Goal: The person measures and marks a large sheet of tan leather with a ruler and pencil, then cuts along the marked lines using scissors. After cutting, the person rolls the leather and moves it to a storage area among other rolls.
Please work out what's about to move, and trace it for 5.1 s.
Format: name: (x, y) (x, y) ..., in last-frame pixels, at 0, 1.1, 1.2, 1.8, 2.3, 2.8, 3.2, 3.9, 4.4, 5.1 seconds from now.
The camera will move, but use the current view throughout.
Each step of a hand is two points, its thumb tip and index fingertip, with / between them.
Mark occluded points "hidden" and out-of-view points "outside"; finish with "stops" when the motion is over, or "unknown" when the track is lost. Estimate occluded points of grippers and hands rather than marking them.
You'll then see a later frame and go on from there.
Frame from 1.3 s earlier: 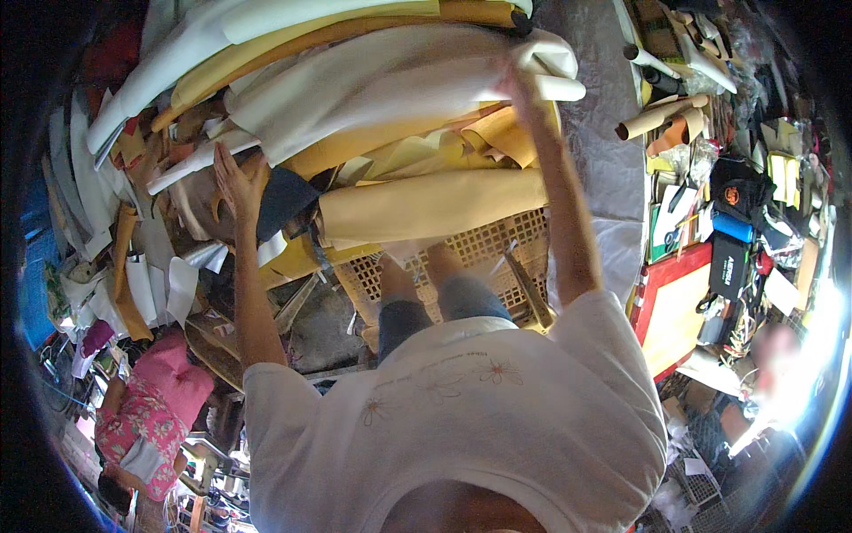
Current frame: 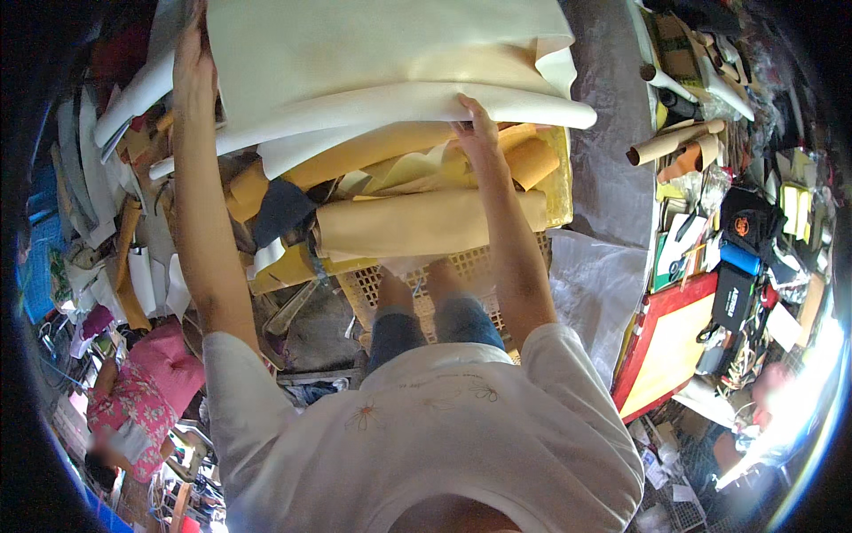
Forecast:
long white leather roll: (379, 105) (399, 230) (405, 234) (452, 412) (374, 429) (363, 422) (367, 431) (262, 409) (199, 370) (196, 365)
loosely folded white leather sheet: (379, 47) (364, 110) stops
left hand: (196, 10)/(208, 10) (339, 275)/(346, 220) (337, 279)/(346, 217) (351, 463)/(386, 405) (365, 448)/(378, 389) (361, 441)/(372, 389) (379, 445)/(380, 390) unknown
right hand: (461, 97)/(463, 98) (495, 238)/(482, 206) (507, 243)/(487, 209) (571, 419)/(539, 376) (545, 378)/(510, 320) (531, 336)/(480, 294) (498, 345)/(447, 307) (298, 344)/(282, 306) (206, 331)/(217, 312) (200, 318)/(211, 306)

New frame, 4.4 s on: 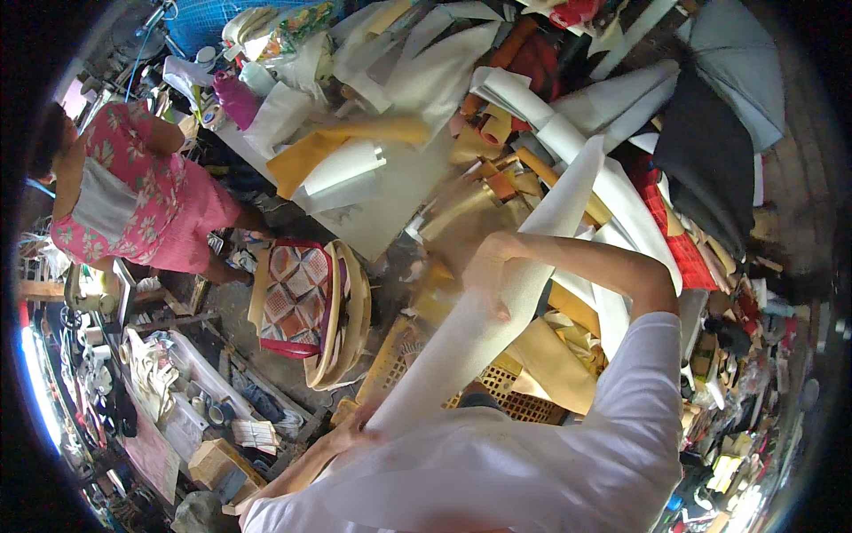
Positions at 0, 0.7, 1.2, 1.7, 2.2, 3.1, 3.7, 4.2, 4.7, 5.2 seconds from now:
long white leather roll: (473, 333) (425, 317) (436, 206) (481, 150) (492, 143) (548, 193) stops
tan leather roll: (549, 362) (549, 362) (549, 362) (549, 362) (549, 362) (547, 367) (563, 331) (558, 336) (579, 333) (561, 342)
pinkish-beige leather scrap: hidden hidden hidden hidden (523, 389) (523, 389) (523, 389) (530, 358) (542, 348) (526, 355)
left hand: (402, 438)/(397, 400) (393, 435)/(379, 398) (389, 417)/(367, 378) (459, 219)/(447, 186) (455, 171)/(435, 147) (521, 348)/(513, 361) (549, 307)/(544, 301) (532, 376)/(516, 357) (570, 335)/(568, 319) (524, 362)/(534, 347)
right hand: (503, 317)/(481, 308) (450, 290)/(439, 288) (458, 152)/(461, 155) (525, 78)/(528, 80) (495, 381)/(500, 377) (571, 384)/(561, 383) (571, 339)/(575, 334) (590, 346)/(584, 344) (605, 343)/(601, 339) (589, 350)/(574, 348)

